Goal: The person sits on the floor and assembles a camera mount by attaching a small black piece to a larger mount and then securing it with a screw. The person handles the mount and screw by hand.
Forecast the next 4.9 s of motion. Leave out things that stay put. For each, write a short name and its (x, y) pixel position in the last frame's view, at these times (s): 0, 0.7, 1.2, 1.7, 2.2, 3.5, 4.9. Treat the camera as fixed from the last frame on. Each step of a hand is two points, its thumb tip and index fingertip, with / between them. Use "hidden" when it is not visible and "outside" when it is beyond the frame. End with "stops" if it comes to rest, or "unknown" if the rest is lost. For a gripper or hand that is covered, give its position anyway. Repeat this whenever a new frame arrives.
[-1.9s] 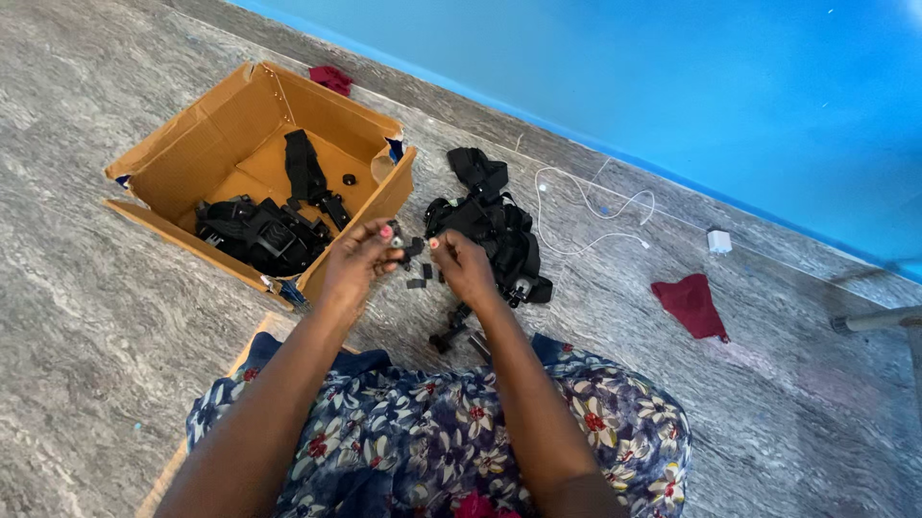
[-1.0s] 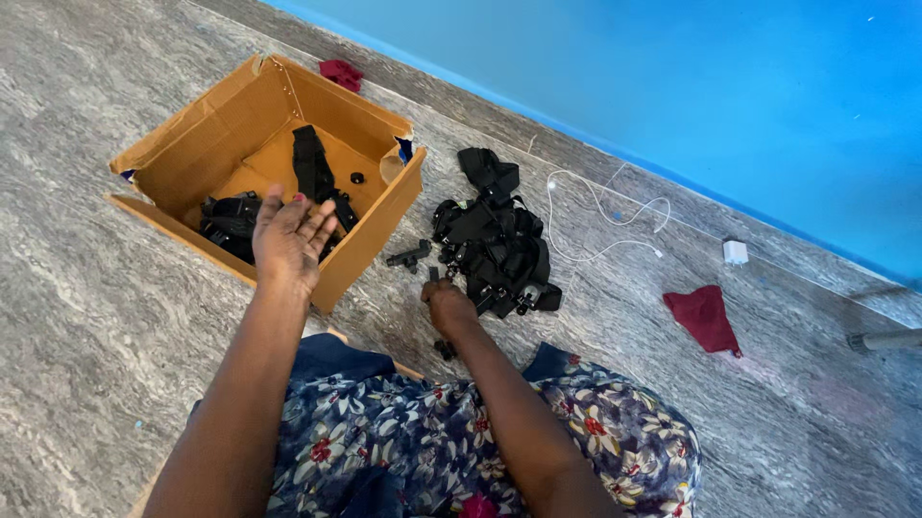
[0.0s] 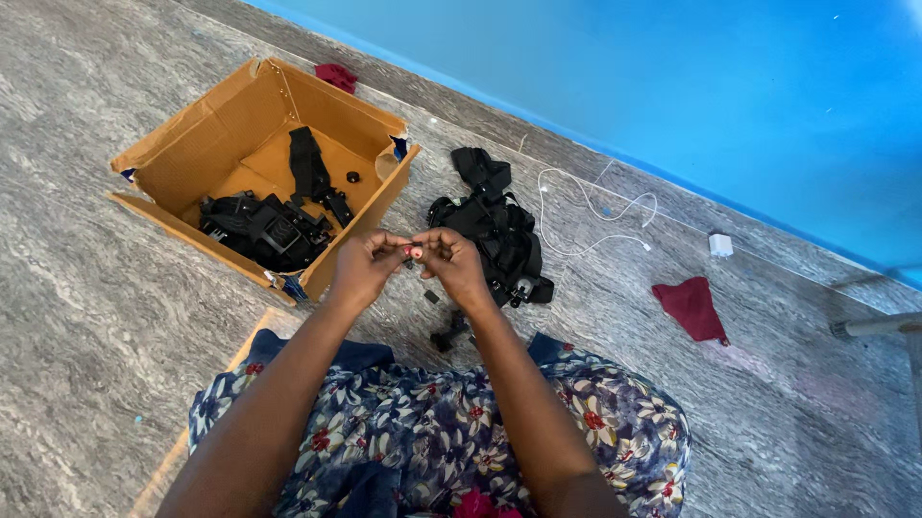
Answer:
small black knob piece: (431, 296) (424, 285) (420, 277) (436, 240) (413, 239) (409, 244) (413, 235)
left hand: (408, 252)/(408, 246) (322, 204)/(308, 190) (343, 218)/(339, 203) (396, 236)/(399, 229) (406, 249)/(406, 235) (400, 243)/(395, 225) (408, 241)/(396, 220)
right hand: (415, 250)/(414, 239) (433, 289)/(436, 288) (426, 281)/(422, 275) (442, 230)/(441, 237) (429, 240)/(424, 236) (411, 255)/(416, 240) (421, 241)/(422, 229)

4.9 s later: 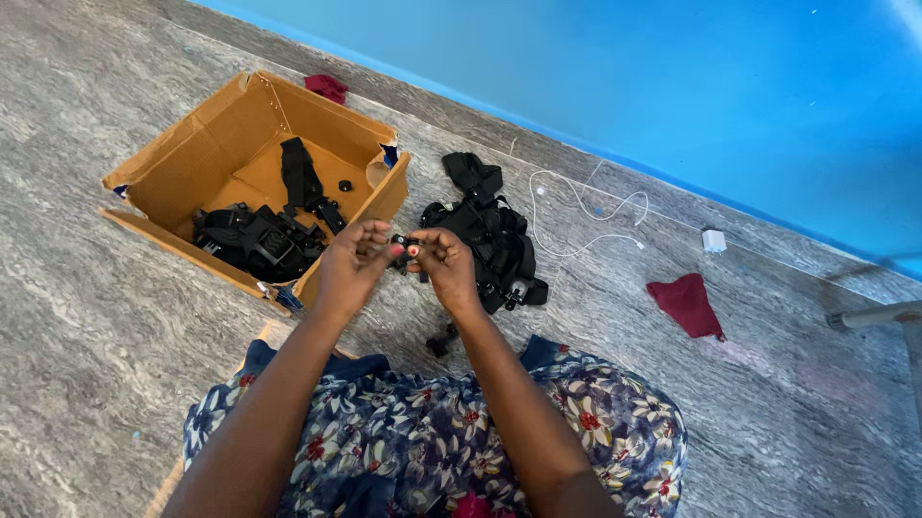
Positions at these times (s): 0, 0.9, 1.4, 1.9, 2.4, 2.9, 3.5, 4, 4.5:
left hand: (398, 249)/(386, 229) (396, 257)/(395, 236) (392, 253)/(397, 238) (385, 239)/(389, 256) (393, 246)/(393, 239) stops

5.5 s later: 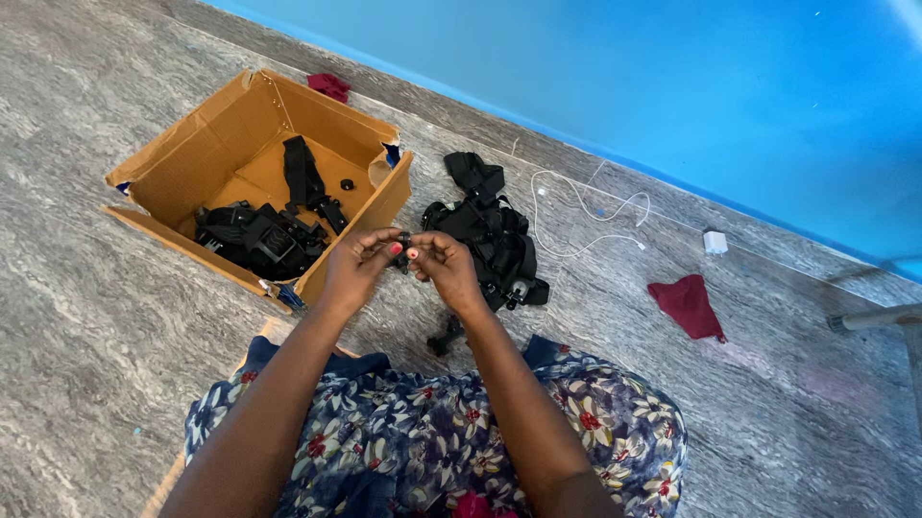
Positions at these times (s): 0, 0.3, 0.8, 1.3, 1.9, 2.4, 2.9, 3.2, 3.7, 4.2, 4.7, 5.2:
black phone clamp mount: hidden hidden (402, 249) (402, 249) (402, 249) (402, 249) (402, 249) (404, 268) (389, 255) (387, 242) (414, 259) (411, 249)
small black rubber pad: hidden hidden (424, 275) (425, 282) (409, 259) hidden hidden hidden hidden hidden hidden hidden
left hand: (398, 249)/(400, 233) (399, 251)/(399, 232) (297, 219)/(326, 209) (335, 214)/(345, 208) (405, 273)/(399, 251) (337, 218)/(322, 196) (364, 224)/(339, 187) (372, 232)/(354, 194) (390, 264)/(379, 226) (399, 262)/(389, 219) (422, 283)/(422, 230) (426, 268)/(404, 244)
right hand: (413, 251)/(411, 242) (411, 252)/(408, 246) (444, 277)/(437, 264) (432, 302)/(424, 292) (418, 256)/(418, 245) (419, 264)/(419, 261) (411, 291)/(405, 266) (413, 280)/(413, 272) (416, 252)/(415, 248) (439, 218)/(429, 235) (423, 237)/(418, 263) (427, 234)/(416, 259)

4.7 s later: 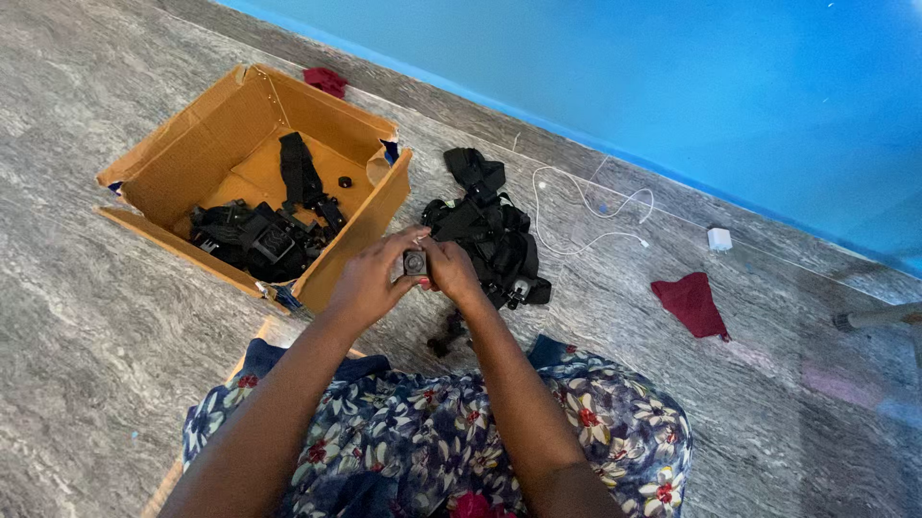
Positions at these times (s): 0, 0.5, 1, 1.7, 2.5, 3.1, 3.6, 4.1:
black phone clamp mount: (415, 263) (412, 253) (410, 250) (376, 224) (406, 247) (419, 255) (392, 246) (396, 250)
left hand: (423, 286)/(423, 231) (427, 271)/(404, 246) (431, 263)/(404, 249) (364, 220)/(366, 221) (415, 259)/(400, 230) (426, 273)/(409, 242) (410, 260)/(386, 246) (396, 262)/(383, 236)
right hand: (423, 237)/(419, 263) (428, 235)/(416, 260) (427, 236)/(421, 262) (423, 227)/(409, 251) (429, 227)/(432, 226) (433, 224)/(436, 261) (417, 239)/(414, 231) (412, 237)/(419, 242)

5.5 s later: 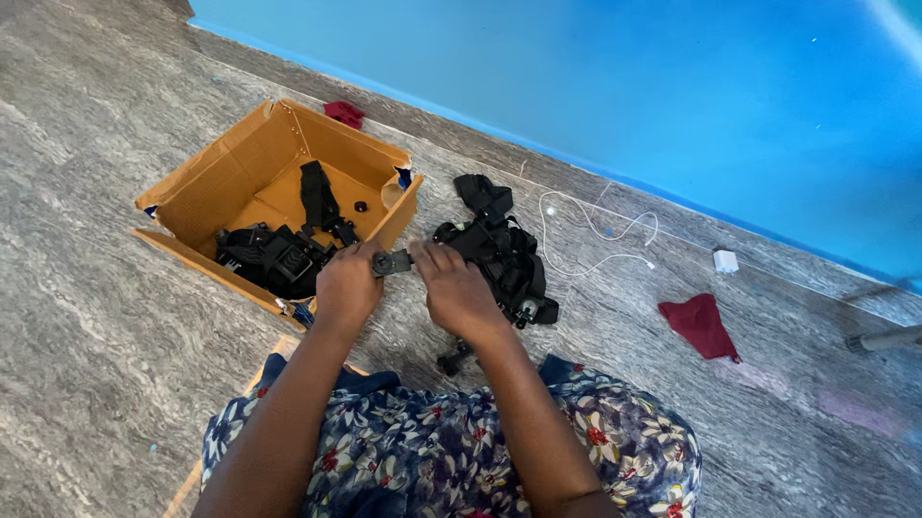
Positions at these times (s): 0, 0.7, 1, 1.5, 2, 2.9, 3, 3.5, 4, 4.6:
black phone clamp mount: (392, 263) (418, 263) (419, 271) (429, 292) stops
left hand: (376, 270)/(376, 252) (437, 287)/(412, 250) (428, 285)/(413, 257) (445, 310)/(425, 277) (447, 306)/(430, 274) (445, 308)/(426, 277) (445, 307)/(426, 275) (444, 304)/(426, 275) (442, 304)/(422, 275) (433, 303)/(419, 275)
right hand: (439, 283)/(416, 244) (445, 265)/(444, 247) (476, 267)/(473, 263) (452, 284)/(455, 285) (458, 274)/(461, 288) (463, 271)/(463, 281) (457, 277)/(458, 280) (459, 280)/(458, 279) (460, 283)/(459, 275) (474, 279)/(473, 272)

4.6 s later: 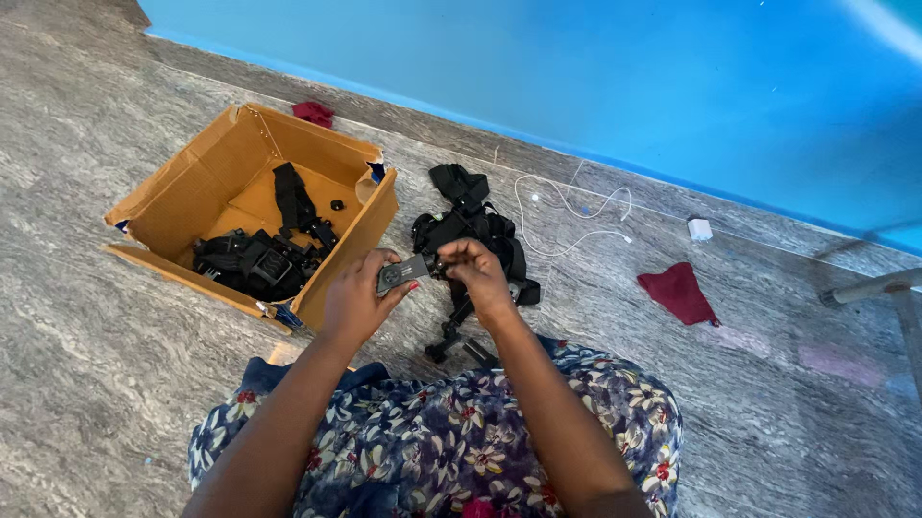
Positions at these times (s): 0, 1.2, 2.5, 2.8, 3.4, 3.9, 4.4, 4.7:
right hand: (448, 262)/(446, 256) (434, 262)/(434, 265) (444, 253)/(441, 274) (450, 254)/(449, 253) (457, 252)/(453, 253) stops

